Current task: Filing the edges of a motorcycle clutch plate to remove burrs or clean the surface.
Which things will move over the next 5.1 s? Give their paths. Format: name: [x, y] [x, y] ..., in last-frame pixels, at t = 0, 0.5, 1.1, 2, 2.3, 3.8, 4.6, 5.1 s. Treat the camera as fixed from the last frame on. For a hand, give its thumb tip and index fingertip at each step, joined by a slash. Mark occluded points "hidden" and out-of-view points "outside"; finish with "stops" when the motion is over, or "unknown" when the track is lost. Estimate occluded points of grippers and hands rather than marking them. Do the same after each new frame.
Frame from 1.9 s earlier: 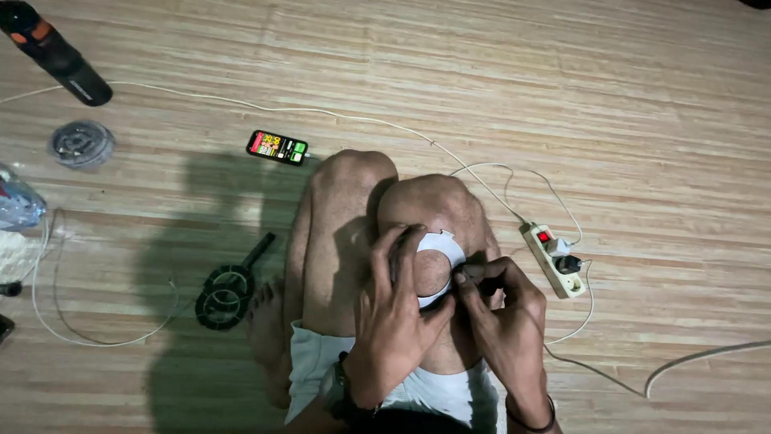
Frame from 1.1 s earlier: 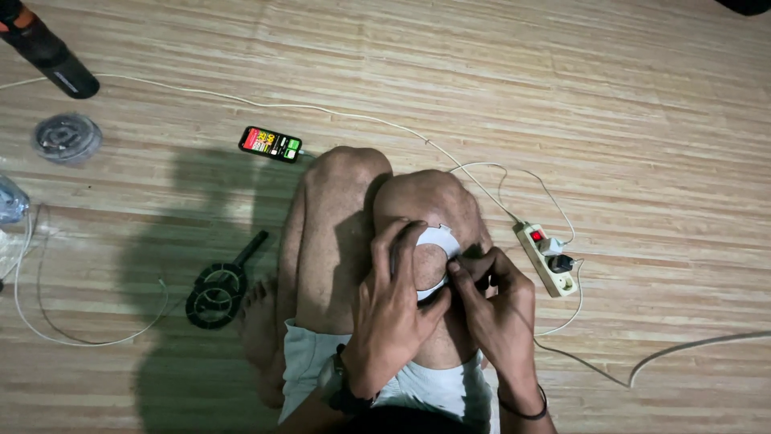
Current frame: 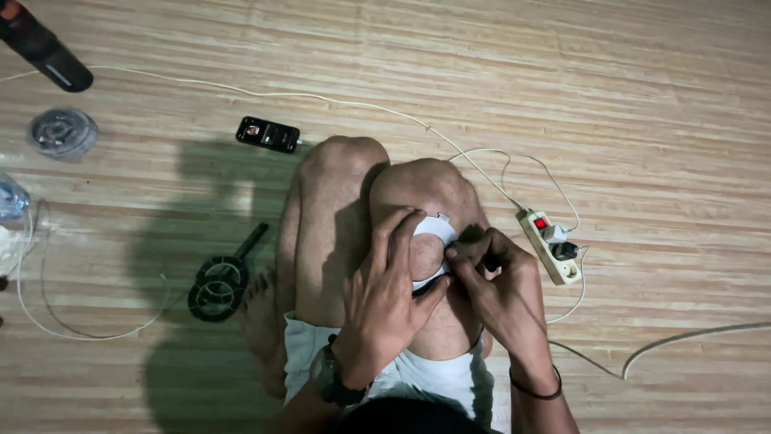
silver metal clutch plate: [423, 253] [424, 255] [435, 196] [447, 120] [441, 122] [520, 183] [439, 266] [437, 221]
dark sandpaper piece: [465, 251] [501, 247] [485, 207] [476, 121] [470, 116] [578, 179] [511, 266] [494, 217]
left hand: [444, 278]/[415, 213] [449, 284]/[415, 214] [451, 187]/[431, 154] [238, 171]/[234, 137] [242, 172]/[243, 138] [385, 219]/[358, 74] [463, 298]/[399, 204] [461, 255]/[403, 176]
right hand: [452, 260]/[461, 271] [488, 243]/[492, 244] [462, 213]/[464, 192] [471, 124]/[469, 114] [464, 123]/[461, 115] [555, 218]/[559, 191] [482, 277]/[486, 271] [488, 222]/[474, 214]

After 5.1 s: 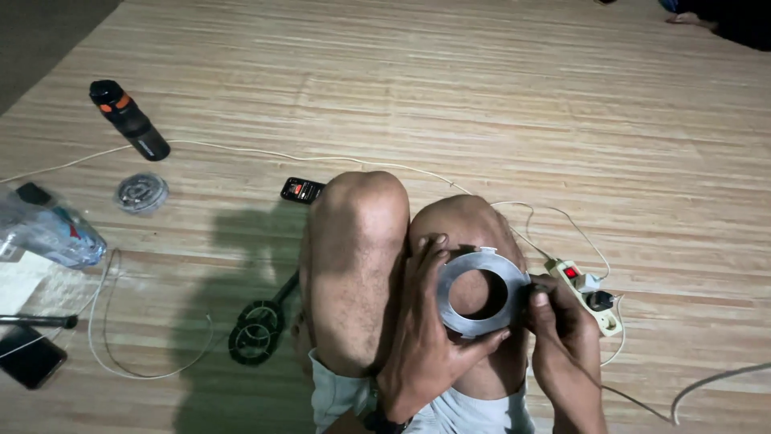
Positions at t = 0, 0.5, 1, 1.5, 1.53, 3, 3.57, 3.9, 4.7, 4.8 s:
silver metal clutch plate: [479, 294] [482, 301] [473, 302] [471, 293] [472, 299] [470, 290] [469, 292] [464, 294] [457, 305] [455, 303]
dark sandpaper piece: [541, 291] [527, 307] [521, 310] [532, 300] [533, 306] [511, 328] [520, 305] [519, 300] [512, 296] [512, 298]
left hand: [509, 334]/[444, 250] [504, 345]/[449, 255] [495, 348]/[459, 253] [509, 332]/[448, 246] [510, 332]/[450, 247] [475, 338]/[451, 243] [482, 337]/[453, 244] [493, 332]/[436, 254] [475, 348]/[454, 261] [477, 343]/[451, 263]
right hand: [535, 295]/[518, 286] [512, 305]/[518, 318] [504, 313]/[513, 296] [522, 299]/[519, 313] [527, 300]/[521, 307] [492, 325]/[512, 350] [503, 305]/[521, 329] [498, 294]/[516, 317] [496, 287]/[507, 283] [497, 290]/[514, 272]

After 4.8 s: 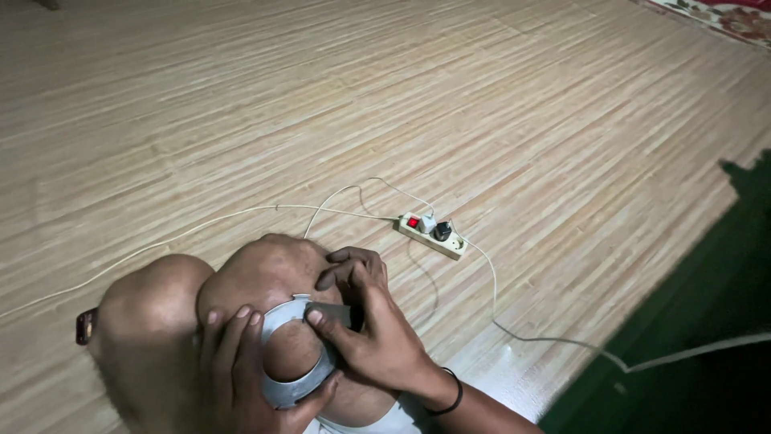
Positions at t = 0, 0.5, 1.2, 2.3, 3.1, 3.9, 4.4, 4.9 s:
dark sandpaper piece: [331, 315] [330, 322] [329, 322] [334, 308] [349, 321] [335, 300] [315, 298] [314, 300]
left hand: [339, 367]/[259, 321] [326, 365]/[236, 318] [309, 347]/[227, 292] [331, 351]/[240, 307] [335, 358]/[243, 308] [328, 359]/[237, 307] [332, 361]/[244, 307] [333, 364]/[238, 312]
right hand: [313, 318]/[319, 290] [311, 317]/[321, 275] [329, 304]/[342, 261] [316, 312]/[332, 268] [331, 319]/[342, 276] [311, 302]/[324, 252] [291, 306]/[306, 253] [287, 305]/[303, 252]

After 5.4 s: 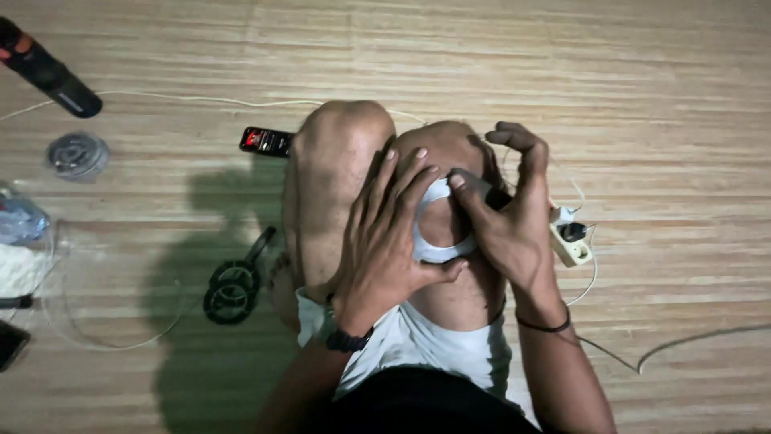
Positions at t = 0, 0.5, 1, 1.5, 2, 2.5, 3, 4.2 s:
dark sandpaper piece: [481, 188] [478, 192] [475, 195] [499, 206] [498, 209] [492, 192] [499, 205] [492, 249]
left hand: [468, 265]/[433, 166] [473, 273]/[438, 166] [475, 269]/[437, 165] [474, 264]/[436, 165] [466, 256]/[432, 167] [470, 258]/[431, 163] [466, 257]/[429, 165] [468, 268]/[424, 179]
right hand: [458, 181]/[497, 134] [453, 189]/[494, 134] [447, 197]/[491, 131] [469, 202]/[510, 146] [477, 199]/[519, 158] [470, 182]/[512, 142] [476, 196]/[519, 157] [471, 239]/[489, 230]

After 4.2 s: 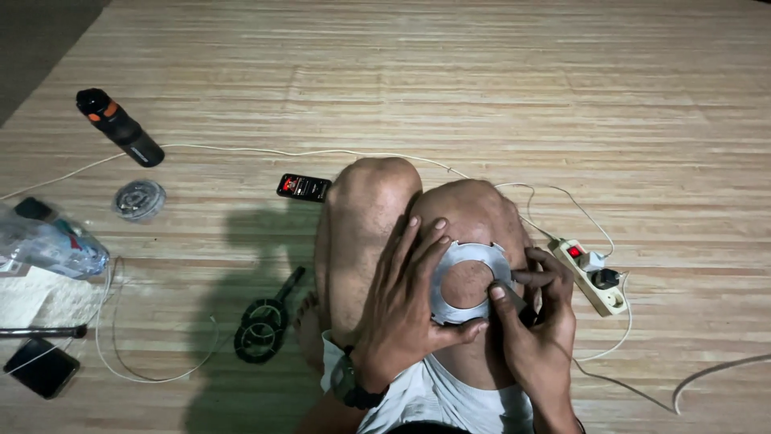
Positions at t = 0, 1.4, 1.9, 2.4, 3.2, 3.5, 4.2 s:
silver metal clutch plate: [469, 283] [474, 280] [468, 283] [471, 275] [466, 264] stops
dark sandpaper piece: [516, 303] [521, 280] [521, 285] [522, 263] [516, 249] [523, 259] [528, 258]
left hand: [491, 324]/[444, 235] [496, 321]/[465, 234] [482, 325]/[457, 234] [500, 309]/[443, 230] [496, 299]/[444, 226] stops
right hand: [494, 292]/[512, 283] [501, 276]/[528, 256] [504, 279]/[531, 252] [504, 258]/[518, 257] [498, 242]/[530, 205] [505, 252]/[539, 214] [506, 248]/[544, 227]

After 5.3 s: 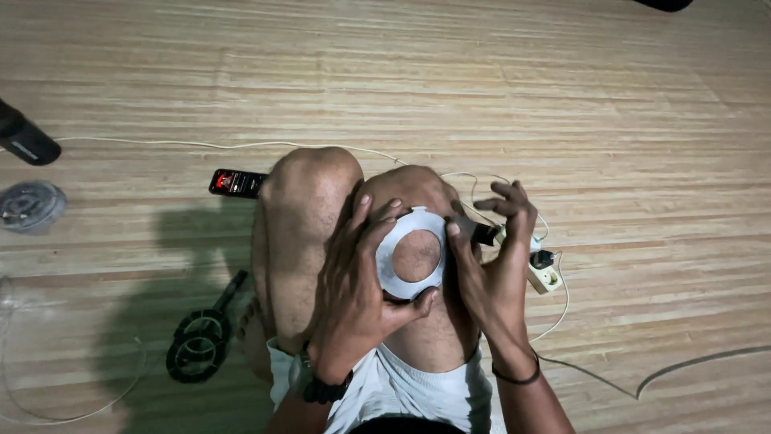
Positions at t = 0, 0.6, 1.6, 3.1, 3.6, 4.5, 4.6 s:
dark sandpaper piece: [473, 230] [472, 226] [472, 249] [461, 234] [462, 233] [466, 261] [463, 237]
right hand: [451, 227]/[481, 205] [446, 224]/[476, 199] [450, 250]/[477, 229] [435, 231]/[466, 200] [436, 232]/[467, 200] [441, 252]/[473, 224] [442, 230]/[474, 206]

